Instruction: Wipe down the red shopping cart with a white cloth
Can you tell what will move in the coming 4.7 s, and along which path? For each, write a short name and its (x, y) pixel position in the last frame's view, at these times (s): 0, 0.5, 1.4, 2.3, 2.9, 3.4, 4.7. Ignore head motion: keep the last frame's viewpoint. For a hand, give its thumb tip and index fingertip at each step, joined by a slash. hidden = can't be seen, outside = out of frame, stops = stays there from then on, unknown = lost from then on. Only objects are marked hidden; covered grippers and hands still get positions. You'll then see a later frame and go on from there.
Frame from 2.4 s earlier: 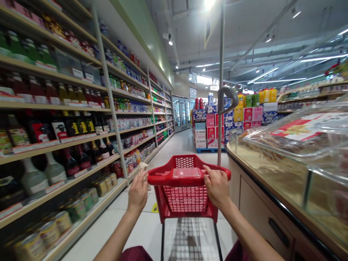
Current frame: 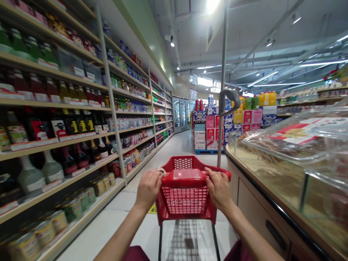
white cloth: (162, 172) (152, 170) (150, 168) (156, 169) (171, 169) (164, 169) (172, 166)
left hand: (162, 176)/(164, 172) (155, 173)/(158, 171) (152, 173)/(154, 170) (156, 173)/(159, 171) (166, 177)/(170, 173) (162, 178)/(165, 172) (173, 177)/(176, 171)

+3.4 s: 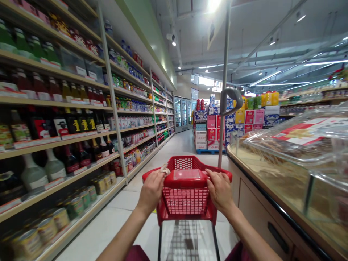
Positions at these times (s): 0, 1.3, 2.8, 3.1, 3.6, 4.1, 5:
white cloth: (165, 170) (173, 167) (216, 168) (205, 167) (211, 169) (212, 176) (218, 166)
left hand: (163, 178)/(166, 172) (174, 177)/(177, 171) (176, 180)/(175, 171) (175, 178)/(175, 171) (175, 179)/(175, 170) (174, 181)/(175, 172) (172, 181)/(174, 171)
right hand: (208, 179)/(205, 170) (209, 179)/(205, 170) (216, 173)/(211, 171) (209, 173)/(204, 169) (214, 171)/(209, 169) (214, 167)/(211, 167) (215, 168)/(212, 165)

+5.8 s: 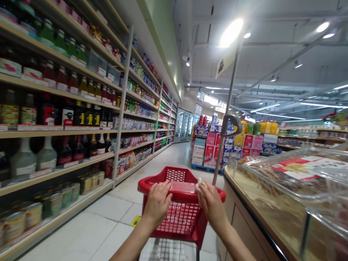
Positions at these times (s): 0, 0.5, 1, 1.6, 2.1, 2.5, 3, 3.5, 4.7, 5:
white cloth: (199, 186) (205, 188) (217, 189) (197, 187) (195, 186) (194, 186) (191, 183) (189, 183) (187, 185) (208, 185)
right hand: (202, 194)/(199, 185) (206, 192)/(204, 183) (212, 194)/(211, 185) (203, 196)/(200, 185) (201, 195)/(195, 186) (199, 195)/(195, 185) (196, 192)/(191, 184) (194, 193)/(189, 185) (195, 199)/(188, 191) (209, 193)/(204, 185)

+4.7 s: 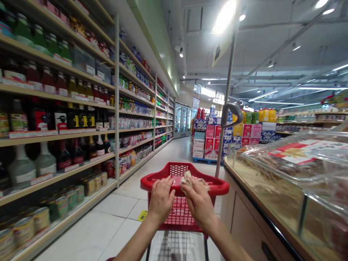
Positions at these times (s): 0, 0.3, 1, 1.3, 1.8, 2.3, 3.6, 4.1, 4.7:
white cloth: (187, 178) (208, 176) (192, 177) (197, 176) (190, 179) (196, 179) (205, 179) (216, 178) (197, 177)
right hand: (195, 191)/(188, 184) (209, 184)/(204, 177) (198, 187)/(192, 181) (201, 186)/(194, 180) (199, 189)/(192, 177) (204, 188)/(196, 180) (209, 187)/(201, 179) (212, 184)/(206, 177) (206, 186)/(199, 177)

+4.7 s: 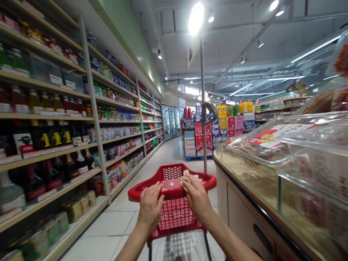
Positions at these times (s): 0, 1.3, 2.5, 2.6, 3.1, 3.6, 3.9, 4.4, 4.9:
white cloth: (186, 178) (182, 180) (160, 192) (162, 188) (179, 178) (182, 178) (173, 178) (186, 177) (184, 176)
red shopping cart: (175, 201) (174, 201) (177, 199) (177, 197) (177, 196) stops
left hand: (161, 195)/(162, 184) (163, 194)/(164, 183) (164, 183)/(167, 177) (164, 182)/(166, 177) (175, 181)/(178, 177) (178, 185)/(181, 178) (172, 184)/(174, 179) (180, 185)/(182, 178) (181, 182)/(182, 176)
right hand: (195, 186)/(188, 178) (189, 189)/(181, 180) (191, 181)/(191, 168) (189, 182)/(190, 169) (189, 183)/(190, 170) (189, 186)/(190, 172) (191, 185)/(191, 171) (189, 187)/(190, 174) (193, 185)/(192, 171)

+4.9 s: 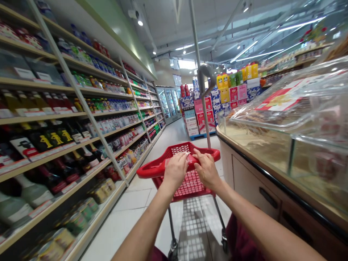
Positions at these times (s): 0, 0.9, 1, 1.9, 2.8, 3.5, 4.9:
white cloth: (186, 155) (167, 156) (172, 155) (197, 154) (189, 160) (169, 180) (159, 176)
red shopping cart: (184, 174) (178, 156) (179, 155) (172, 153) (175, 166) (181, 169) (182, 164)
left hand: (183, 161)/(184, 156) (166, 154)/(167, 157) (171, 155)/(171, 155) (193, 157)/(195, 151) (187, 162)/(187, 157) (162, 181)/(165, 175) (159, 176)/(160, 171)
right hand: (196, 163)/(194, 149) (196, 148)/(193, 141) (198, 144)/(195, 139) (201, 149)/(196, 149) (211, 144)/(211, 147) (204, 156)/(203, 154) (205, 155)/(205, 155)

